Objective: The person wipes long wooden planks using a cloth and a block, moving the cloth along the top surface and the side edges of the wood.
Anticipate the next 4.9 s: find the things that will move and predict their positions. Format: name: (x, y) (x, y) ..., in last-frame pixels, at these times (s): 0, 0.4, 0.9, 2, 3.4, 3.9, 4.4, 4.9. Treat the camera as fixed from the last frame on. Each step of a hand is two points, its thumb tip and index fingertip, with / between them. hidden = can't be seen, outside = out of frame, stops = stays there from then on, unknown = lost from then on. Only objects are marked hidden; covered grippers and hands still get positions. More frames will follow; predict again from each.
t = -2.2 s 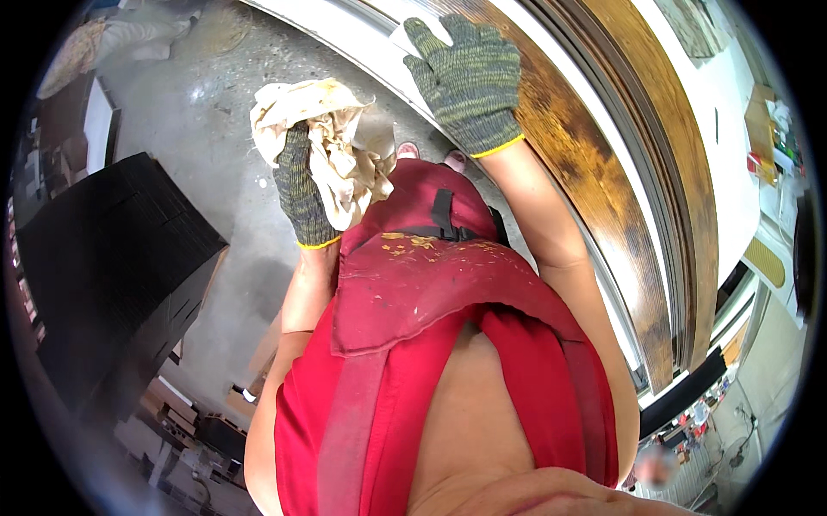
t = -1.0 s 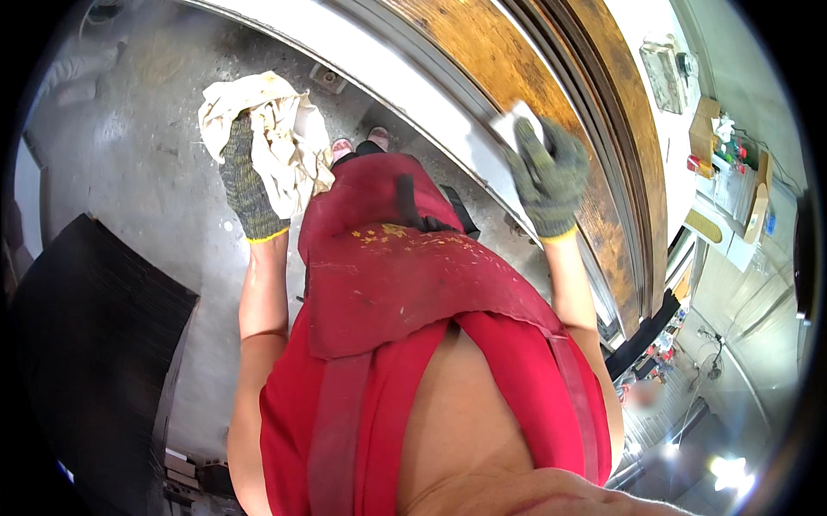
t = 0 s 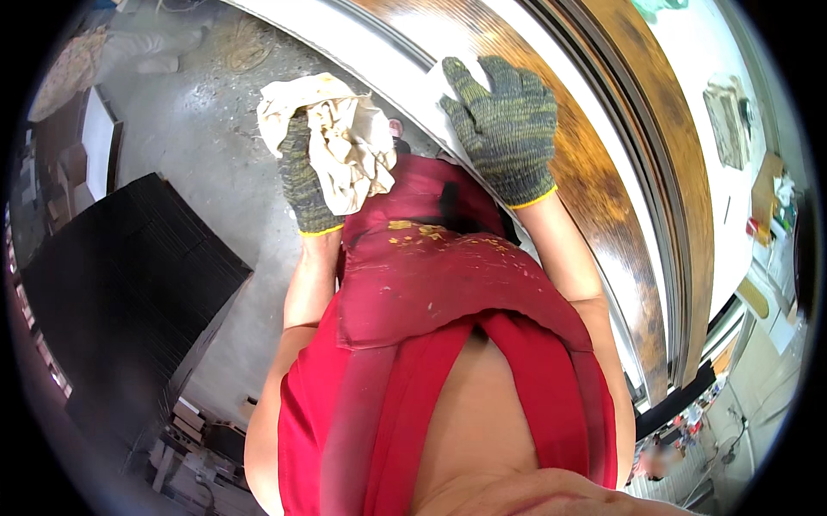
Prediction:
crumpled cream cloth: (333, 135) (345, 137) (342, 127) (343, 134) outside (496, 41) outside outside
small white and brown sanding block: (452, 80) outside outside outside (637, 146) stops
left hand: (309, 130)/(307, 102) (340, 140)/(322, 118) (341, 123)/(328, 103) (320, 130)/(324, 116) outside (528, 93)/(560, 60) outside outside
right hand: (451, 105)/(451, 68) (372, 11)/outside (393, 22)/outside outside (630, 156)/(649, 145) stops

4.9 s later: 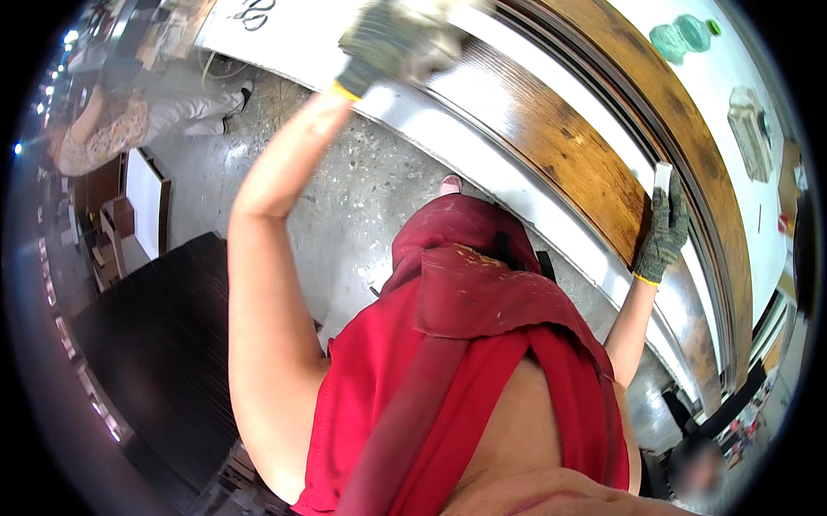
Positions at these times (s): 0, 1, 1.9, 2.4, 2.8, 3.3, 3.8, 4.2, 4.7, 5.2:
crumpled cream cloth: (429, 32) (325, 23) (491, 85) (666, 268) (630, 216) (662, 240) (678, 268) (709, 344) (719, 365) (720, 372)
small white and brown sanding block: (663, 177) (658, 171) (713, 289) (716, 316) (720, 320) (724, 328) (729, 365) (727, 369) (703, 402) (710, 382)
left hand: (457, 26)/outside (314, 20)/(324, 11) (515, 116)/(522, 75) (645, 291)/(687, 263) (592, 248)/(651, 221) (627, 255)/(678, 247) (644, 285)/(689, 271) (684, 355)/(718, 351) (702, 371)/(723, 374) (714, 373)/(723, 373)
right hand: (658, 192)/(673, 178) (651, 188)/(668, 171) (704, 300)/(717, 295) (710, 328)/(720, 318) (714, 318)/(722, 307) (708, 341)/(724, 329) (728, 371)/(730, 369) (723, 372)/(727, 371) (700, 411)/(706, 397) (705, 390)/(714, 376)

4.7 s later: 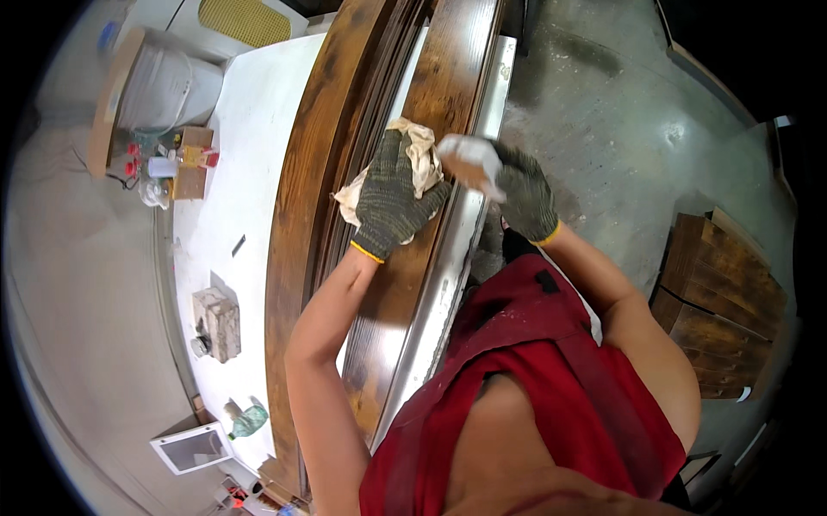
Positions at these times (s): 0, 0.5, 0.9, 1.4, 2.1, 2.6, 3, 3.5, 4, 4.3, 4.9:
crumpled cream cloth: (401, 168) (428, 73) outside outside outside (474, 17) (449, 111) (397, 337) (382, 289) (429, 135) (416, 164)
small white and brown sanding block: (470, 164) (425, 202) (415, 232) (411, 221) (397, 209) (425, 202) (490, 36) hidden hidden hidden hidden
long brown wooden plank: (401, 264) (401, 264) (401, 264) (401, 264) (378, 211) (397, 267) stops
left hand: (440, 186)/(406, 129) (441, 93)/(427, 53) outside outside outside (500, 42)/(508, 16) (485, 166)/(503, 126) (425, 361)/(407, 329) (423, 306)/(369, 260) (459, 149)/(417, 99) (448, 194)/(407, 127)
right hand: (488, 171)/(465, 147) (442, 207)/(413, 197) (436, 236)/(407, 224) (436, 225)/(409, 213) (418, 213)/(392, 201) (445, 208)/(411, 193) (518, 55)/(502, 25) (417, 18)/(411, 14) (416, 23)/(410, 19) (411, 20)/(401, 19) (477, 12)/(444, 11)

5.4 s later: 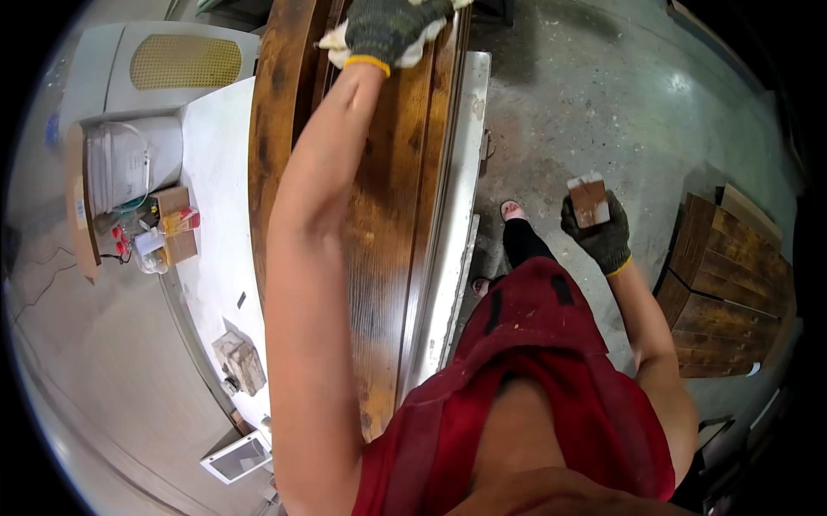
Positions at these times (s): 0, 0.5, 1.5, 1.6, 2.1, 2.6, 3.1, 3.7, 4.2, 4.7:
crumpled cream cloth: (398, 28) (412, 38) (379, 420) (377, 429) (370, 440) (368, 414) (373, 421) (360, 423) (399, 453) (393, 445)
small white and brown sanding block: (588, 201) (587, 219) (344, 172) (344, 166) (334, 103) (342, 354) (338, 345) (313, 341) (396, 377) (358, 304)
long brown wooden plank: (377, 290) (377, 290) (377, 290) (377, 290) (377, 290) (377, 290) (389, 348) (374, 338) (409, 352) (400, 327)
left hand: outside outside (405, 418)/(370, 414) (399, 426)/(370, 424) (377, 429)/(362, 431) (388, 405)/(352, 407) (402, 424)/(356, 418) (382, 424)/(346, 421) (404, 443)/(388, 446) (402, 435)/(389, 436)
right hand: (607, 192)/(577, 183) (610, 207)/(581, 199) (327, 162)/(322, 160) (329, 156)/(324, 154) (345, 114)/(326, 96) (349, 355)/(321, 345) (339, 351)/(311, 334) (322, 346)/(288, 330) (418, 387)/(370, 364) (362, 314)/(338, 287)

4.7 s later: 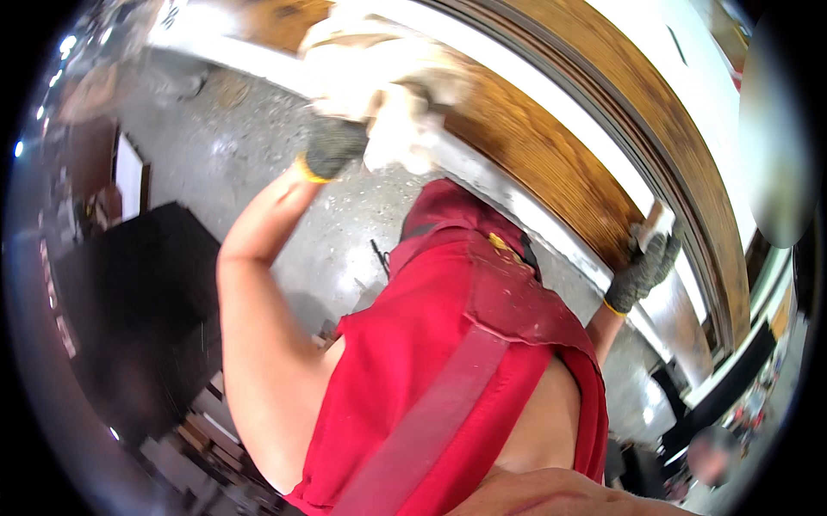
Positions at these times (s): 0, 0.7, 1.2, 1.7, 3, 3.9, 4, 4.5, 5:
crumpled cream cloth: (385, 84) (296, 23) (406, 41) outside (276, 1) outside outside (282, 4) (284, 6)
small white and brown sanding block: (656, 224) (664, 238) (585, 123) (550, 95) outside outside stops
long brown wooden plank: (523, 135) (498, 95) stops
left hand: (413, 113)/(414, 87) (339, 3)/outside (418, 64)/(410, 12) (321, 8)/outside (295, 23)/outside (303, 10)/outside (301, 9)/outside (291, 11)/outside (291, 15)/outside
right hand: (658, 238)/(675, 221) (667, 256)/(678, 244) (592, 133)/(610, 114) (546, 111)/(579, 85) (379, 3)/outside (187, 11)/outside outside (174, 43)/(177, 34) (172, 41)/(178, 30)

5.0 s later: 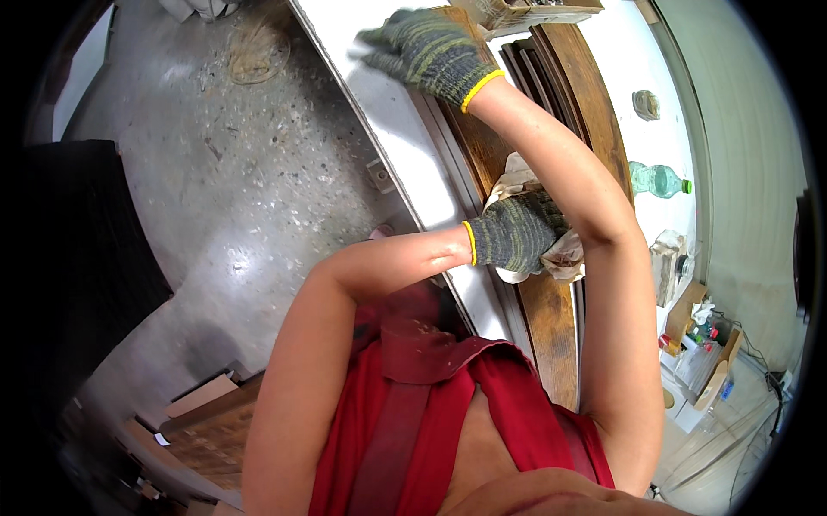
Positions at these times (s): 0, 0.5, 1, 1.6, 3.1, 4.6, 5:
crumpled cream cloth: (536, 222) (520, 242) (436, 255) (382, 174) (548, 262) (564, 350) (568, 392)
small white and brown sanding block: (466, 9) (468, 13) (495, 56) (529, 124) (575, 329) (576, 453) (576, 438)
left hand: (544, 266)/(564, 232) (516, 276)/(545, 257) (435, 282)/(436, 225) (385, 214)/(381, 166) (522, 279)/(560, 240) (547, 364)/(575, 340) (550, 401)/(580, 386)
right hand: (383, 43)/(396, 26) (469, 19)/(482, 1) (468, 6)/outside (520, 148)/(530, 130) (558, 336)/(575, 330) (572, 451)/(573, 454) (572, 441)/(574, 440)

